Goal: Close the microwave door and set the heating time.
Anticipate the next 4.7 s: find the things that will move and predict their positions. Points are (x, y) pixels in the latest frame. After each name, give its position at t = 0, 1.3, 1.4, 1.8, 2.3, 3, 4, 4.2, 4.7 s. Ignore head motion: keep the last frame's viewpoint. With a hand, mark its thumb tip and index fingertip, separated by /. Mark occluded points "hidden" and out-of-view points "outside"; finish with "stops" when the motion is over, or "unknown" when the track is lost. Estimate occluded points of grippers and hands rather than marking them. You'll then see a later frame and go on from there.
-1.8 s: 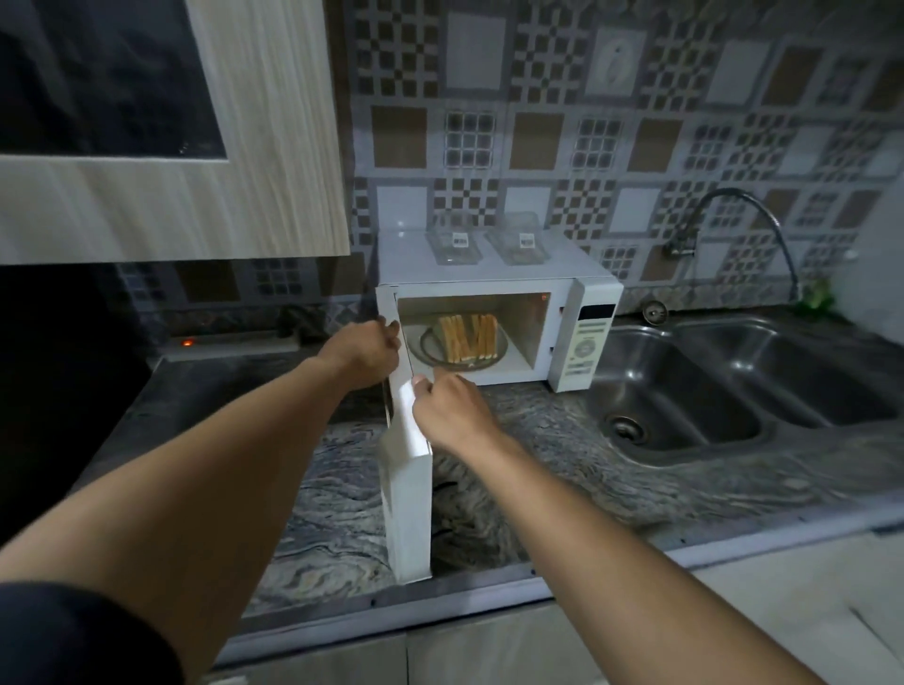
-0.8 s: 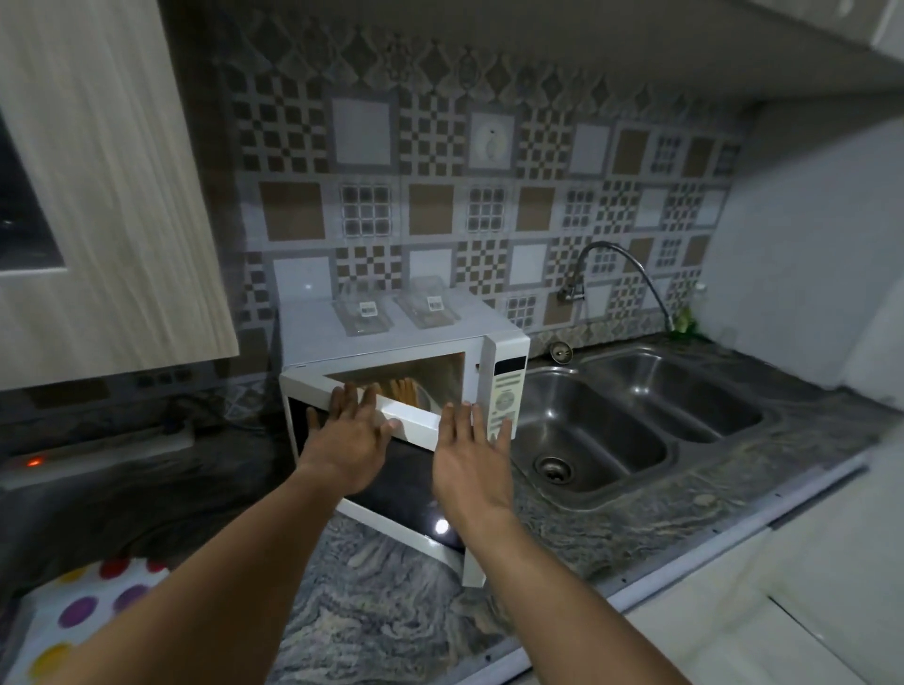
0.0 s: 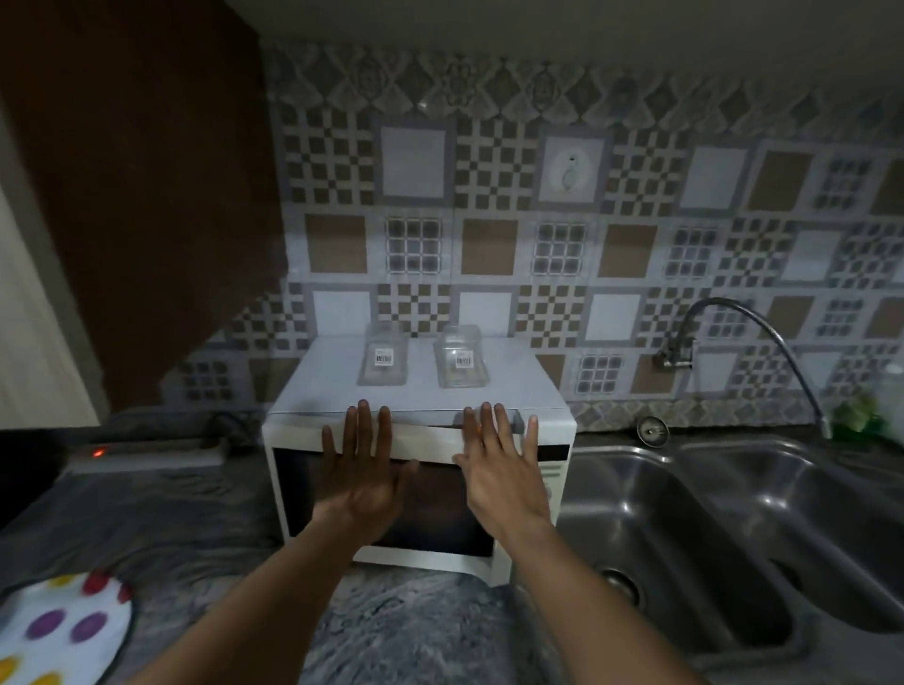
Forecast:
white microwave door with dark window: (403, 494) (400, 488) (401, 488) (392, 485) (385, 475) (393, 482) stops
left hand: (413, 458)/(381, 412) (429, 416)/(404, 401) (430, 415)/(404, 400) (425, 413)/(402, 392) (442, 467)/(415, 423) (505, 603)/(481, 568) stops
right hand: (464, 455)/(474, 425) (464, 422)/(474, 408) (465, 420)/(474, 408) (468, 415)/(473, 403) (496, 479)/(504, 411) (541, 500)/(555, 478) (542, 516)/(554, 483) (543, 518)/(553, 490) (542, 511)/(552, 497)

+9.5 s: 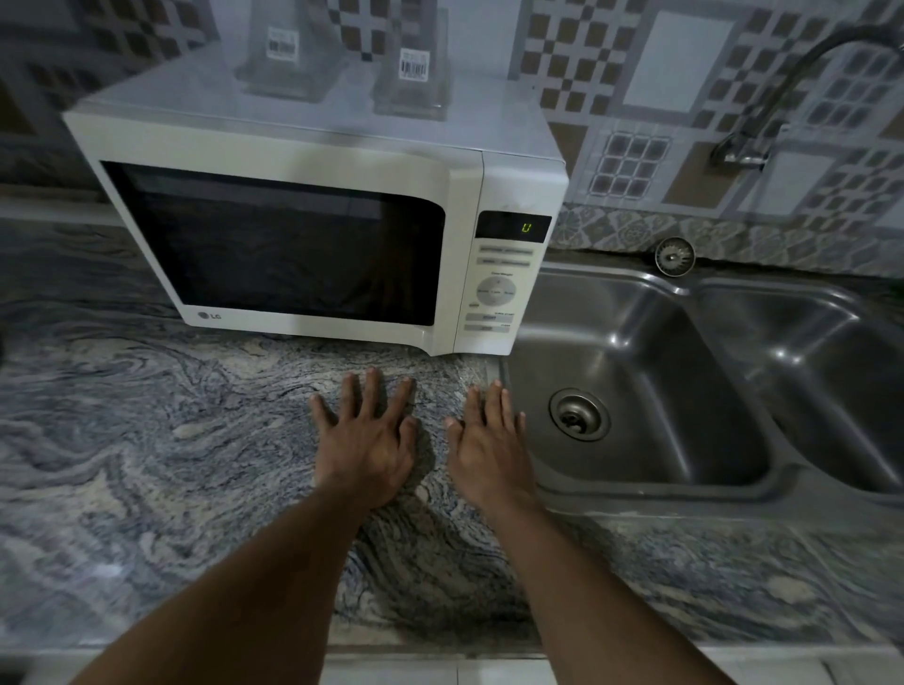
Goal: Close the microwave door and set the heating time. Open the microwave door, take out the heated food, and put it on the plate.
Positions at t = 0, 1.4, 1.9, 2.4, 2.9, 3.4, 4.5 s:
white microwave door with dark window: (291, 240) (291, 240) (291, 240) (295, 239) (298, 237) (300, 237) (260, 321)
left hand: (412, 413)/(406, 367) (416, 414)/(406, 367) (428, 316)/(417, 295) (444, 244)/(449, 269) (445, 242)/(447, 271) (446, 246)/(451, 274) (354, 140)/(230, 179)
right hand: (452, 416)/(477, 382) (494, 327)/(508, 329) (521, 205)/(582, 169) (504, 178)/(507, 146) (510, 188)/(508, 153) (521, 184)/(501, 143) (414, 159)/(422, 159)

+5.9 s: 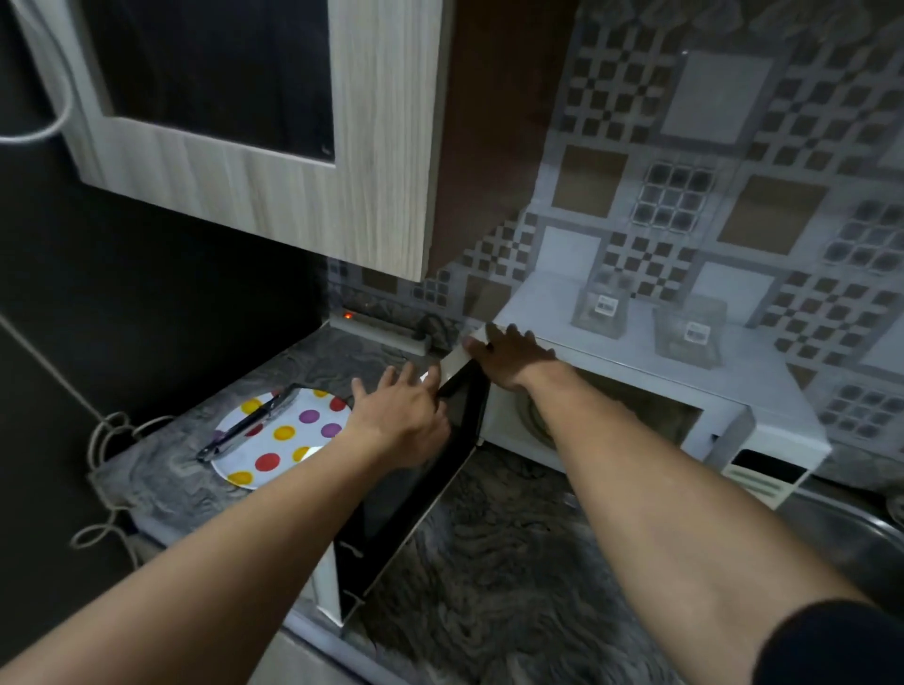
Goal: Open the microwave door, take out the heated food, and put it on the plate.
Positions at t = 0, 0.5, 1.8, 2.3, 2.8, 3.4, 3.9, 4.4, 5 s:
white microwave door with dark window: (407, 480) (404, 473) (396, 447) stops
polka-dot plate: (280, 436) (280, 436) (280, 436) (280, 436) (272, 437) (249, 430) (166, 454) (10, 560) outside
left hand: (443, 400)/(436, 359) (394, 381)/(391, 367) (238, 381)/(249, 356) (240, 400)/(249, 389) (230, 421)/(243, 411) (207, 410)/(238, 388) (106, 430)/(149, 399) outside/(13, 464) outside
right hand: (466, 340)/(490, 321) (422, 342)/(440, 326) (284, 391)/(319, 367) (312, 433)/(347, 414) (307, 441)/(345, 441) (293, 446)/(313, 421) (229, 470)/(252, 436) (105, 584)/(149, 526) outside

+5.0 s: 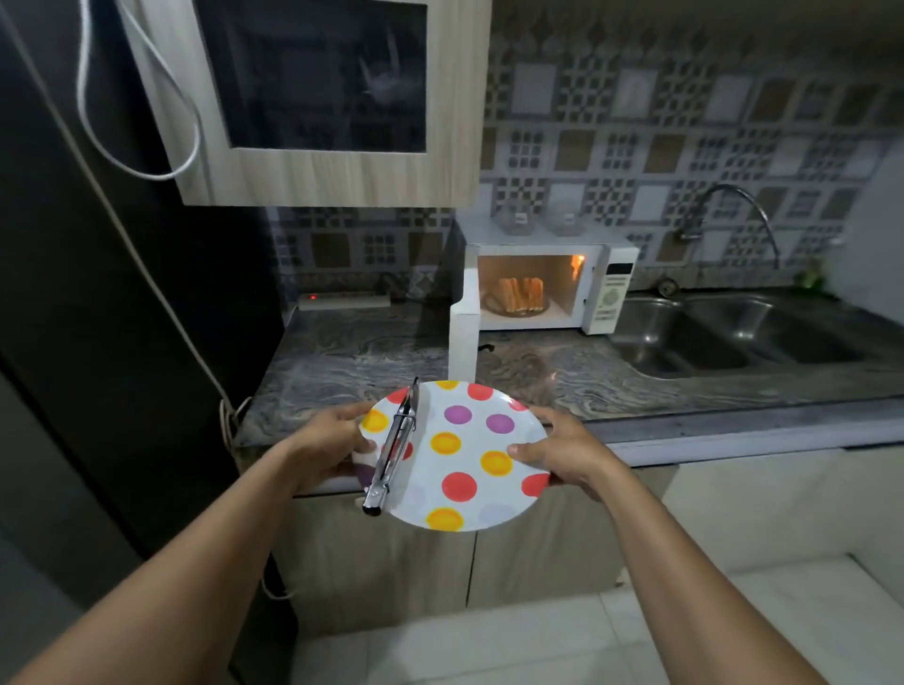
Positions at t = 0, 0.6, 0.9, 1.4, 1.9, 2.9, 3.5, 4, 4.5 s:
polka-dot plate: (451, 453) (595, 428) (631, 394) (599, 371) (565, 366) (551, 371) stops
metal tongs: (394, 445) (394, 445) (394, 445) (394, 445) (394, 445) (394, 445) (536, 358) (555, 324) (576, 291)
left hand: (364, 454)/(393, 418) (520, 421)/(543, 396) (567, 394)/(582, 372) (553, 368)/(552, 353) (528, 359)/(520, 346) (520, 363)/(512, 355) (543, 358)/(532, 357) (559, 318)/(552, 323) (565, 286)/(568, 292)
right hand: (508, 450)/(515, 420) (652, 424)/(659, 399) (682, 390)/(682, 368) (638, 365)/(637, 346) (594, 361)/(593, 345) (579, 365)/(577, 352) (559, 357)/(560, 360) (553, 351)/(554, 357) (561, 329)/(561, 327)

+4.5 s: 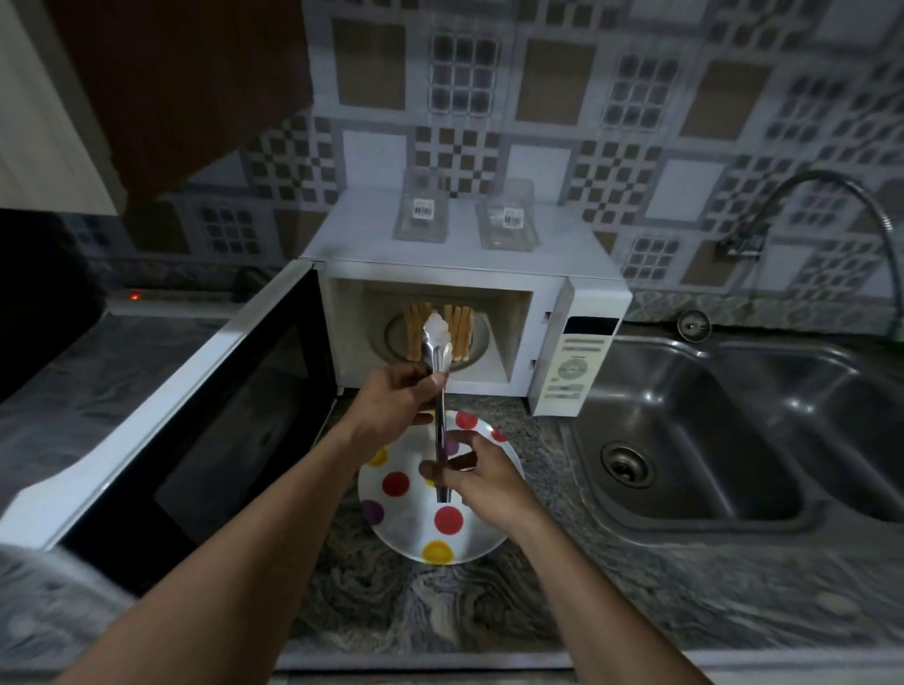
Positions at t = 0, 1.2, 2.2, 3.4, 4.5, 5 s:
metal tongs: (441, 405) (473, 374) (470, 371) (477, 363) (494, 454) (473, 477)
triangular sandwich: (460, 331) (460, 331) (461, 328) (470, 327) (488, 431) (465, 454)
left hand: (444, 374)/(450, 384) (395, 468)/(370, 439) (394, 462)/(372, 444) (392, 464)/(367, 444) (388, 465)/(361, 438) (389, 465)/(361, 439)
right hand: (425, 459)/(437, 443) (464, 379)/(483, 391) (456, 369)/(476, 369) (470, 361)/(485, 369) (500, 486)/(527, 492) (478, 511)/(506, 499)

